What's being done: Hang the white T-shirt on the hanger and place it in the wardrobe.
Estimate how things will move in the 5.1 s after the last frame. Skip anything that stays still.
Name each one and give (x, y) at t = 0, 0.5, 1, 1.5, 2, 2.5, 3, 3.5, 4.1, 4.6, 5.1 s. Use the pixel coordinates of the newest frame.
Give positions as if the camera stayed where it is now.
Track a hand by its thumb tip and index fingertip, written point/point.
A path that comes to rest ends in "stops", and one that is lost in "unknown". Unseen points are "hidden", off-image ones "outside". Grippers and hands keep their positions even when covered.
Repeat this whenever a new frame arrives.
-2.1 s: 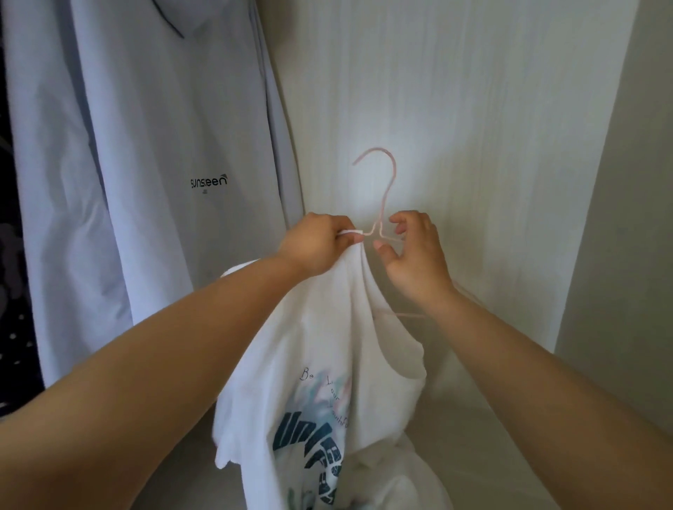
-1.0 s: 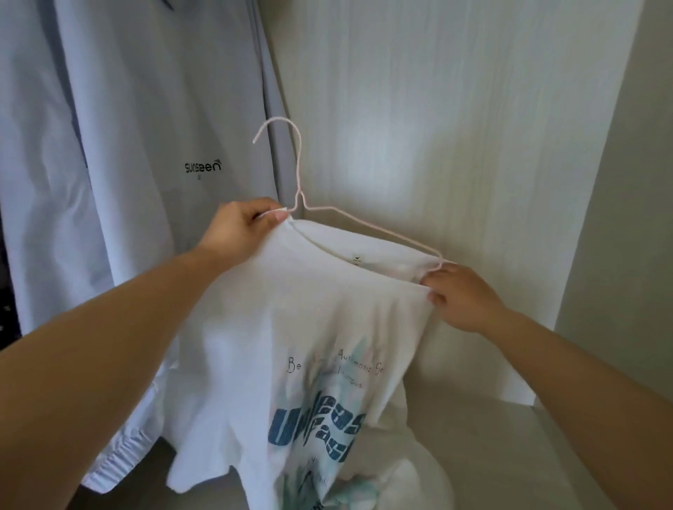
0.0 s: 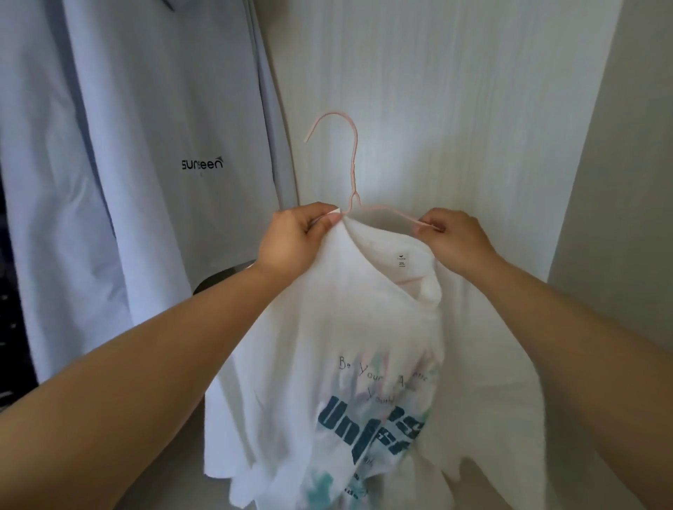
white T-shirt with teal print: (368, 394) (367, 397) (345, 367) (347, 370) (335, 339) (355, 246) (348, 160) (254, 85) (237, 30) (243, 9) outside
pink wire hanger: (354, 208) (380, 196) (393, 157) (368, 144) (339, 108) outside outside outside outside outside outside
left hand: (332, 210)/(339, 214) (307, 213)/(316, 216) (269, 176)/(272, 188) (283, 163)/(284, 176) (257, 144)/(262, 154) (322, 76)/(308, 62) (418, 42)/(368, 14) outside outside outside outside
right hand: (415, 226)/(417, 233) (430, 206)/(429, 226) (441, 178)/(434, 194) (433, 179)/(435, 192) (440, 162)/(433, 173) (457, 49)/(452, 55) outside outside outside outside outside

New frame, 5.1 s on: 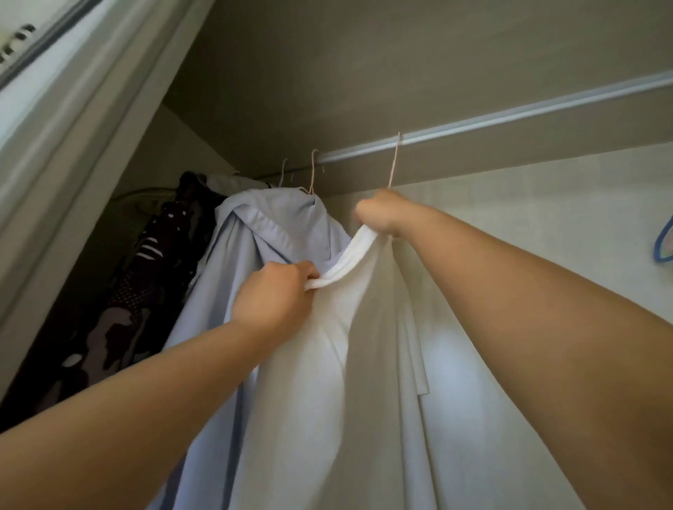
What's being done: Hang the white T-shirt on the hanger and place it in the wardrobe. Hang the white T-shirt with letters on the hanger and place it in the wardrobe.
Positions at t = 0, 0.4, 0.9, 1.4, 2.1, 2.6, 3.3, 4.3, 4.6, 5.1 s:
white T-shirt with teal print: (336, 384) (281, 372) (287, 399) outside outside outside hidden hidden hidden hidden
pink wire hanger: (389, 189) (329, 193) (336, 190) (336, 190) hidden hidden hidden hidden hidden hidden
left hand: (306, 277)/(316, 279) (255, 239)/(242, 246) (193, 276)/(206, 236) (216, 367)/(235, 305) outside unknown
right hand: (359, 211)/(361, 221) (293, 212)/(326, 188) (264, 299)/(275, 282) (284, 364)/(298, 324) outside unknown

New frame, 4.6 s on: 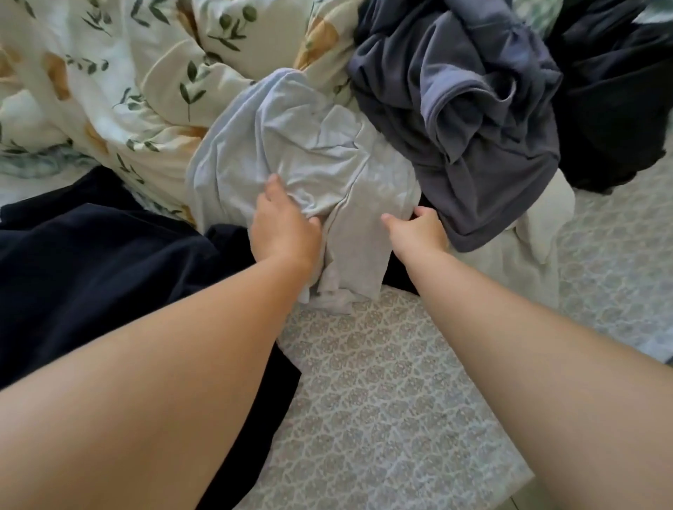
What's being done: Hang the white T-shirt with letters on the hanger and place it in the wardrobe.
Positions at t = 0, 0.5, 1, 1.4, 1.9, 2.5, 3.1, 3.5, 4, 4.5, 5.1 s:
white T-shirt with red letters and black trim: (310, 179) (332, 201) (406, 365) (476, 482) outside hidden hidden hidden hidden hidden hidden
left hand: (313, 210)/(272, 174) (297, 218)/(300, 230) (449, 312)/(367, 274) (581, 467)/(509, 407) unknown
right hand: (384, 211)/(405, 211) (412, 236)/(417, 250) (533, 389)/(505, 398) outside outside/(664, 429) unknown

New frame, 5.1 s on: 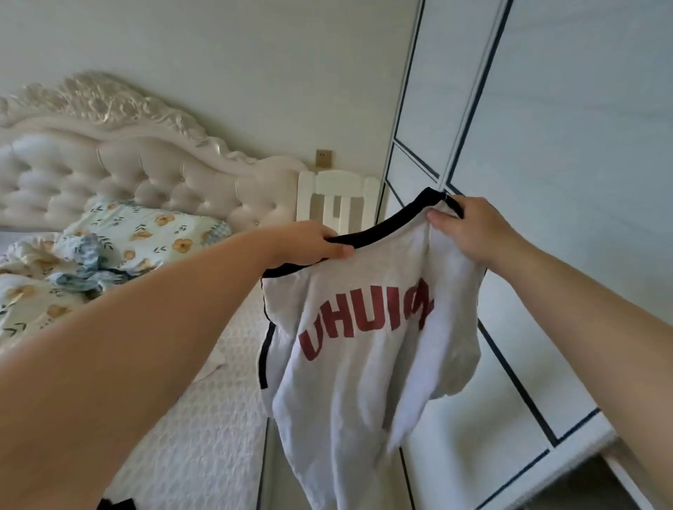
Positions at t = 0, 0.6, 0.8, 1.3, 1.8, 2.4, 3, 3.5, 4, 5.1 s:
white T-shirt with red letters and black trim: (368, 342) (567, 384) outside outside outside hidden hidden hidden hidden hidden
left hand: (357, 248)/(346, 260) (551, 224)/(525, 233) outside outside outside unknown
right hand: (427, 209)/(429, 227) outside outside unknown

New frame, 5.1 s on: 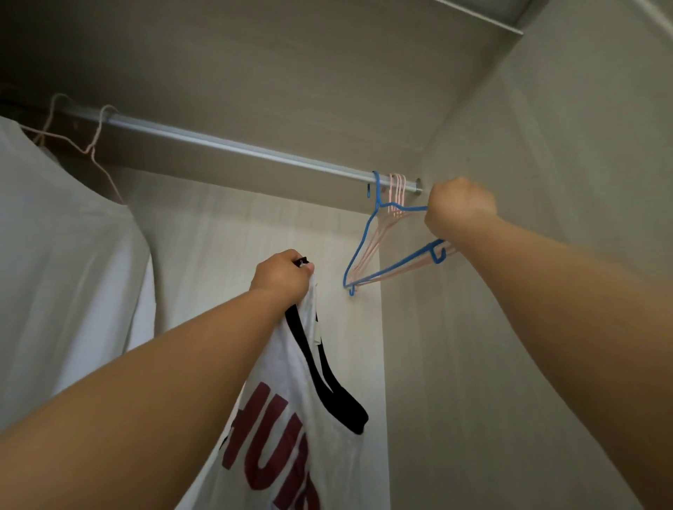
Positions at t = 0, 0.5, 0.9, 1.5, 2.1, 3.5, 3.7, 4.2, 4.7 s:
white T-shirt with red letters and black trim: (284, 442) outside outside outside hidden hidden hidden hidden hidden
blue hanger: (394, 237) (344, 263) (276, 453) outside outside outside outside outside outside
left hand: (304, 259)/(304, 263) (240, 341)/(234, 343) (135, 496)/(156, 499) outside outside outside outside outside outside
right hand: (449, 205)/(444, 203) (412, 265)/(411, 265) (377, 461)/(360, 467) outside outside outside outside outside outside

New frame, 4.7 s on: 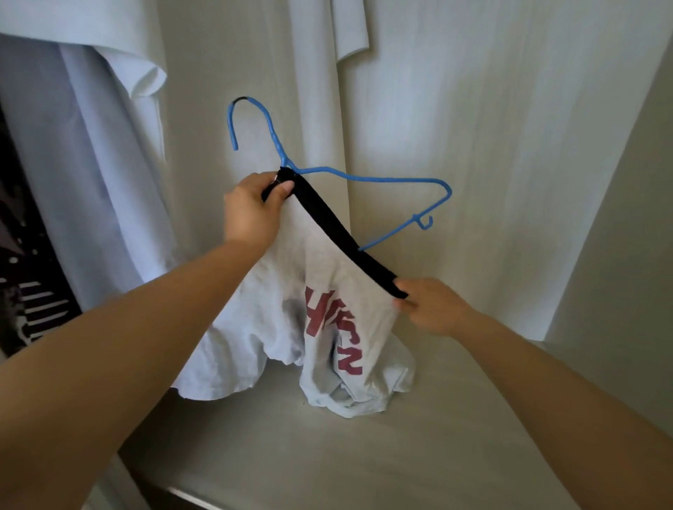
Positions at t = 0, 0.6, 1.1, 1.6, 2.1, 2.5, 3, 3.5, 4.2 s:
white T-shirt with red letters and black trim: (310, 310) (349, 317) (383, 281) (397, 279) (399, 265) (403, 260) (379, 255) (409, 225) (419, 238)
blue hanger: (310, 205) (309, 219) (352, 174) (406, 133) (454, 91) (454, 73) (396, 59) outside (434, 23)
left hand: (285, 180)/(289, 181) (293, 206)/(298, 198) (342, 151)/(344, 147) (383, 93)/(378, 121) (301, 63)/(304, 94) (349, 79)/(340, 100) (291, 64)/(299, 76) (270, 13)/(276, 21) (317, 42)/(325, 48)
right hand: (395, 297)/(392, 295) (464, 252)/(451, 253) (478, 135)/(447, 143) (424, 116)/(419, 133) (485, 73)/(481, 80) (495, 44)/(487, 51) (563, 123)/(579, 142) outside (544, 37)/(562, 70)

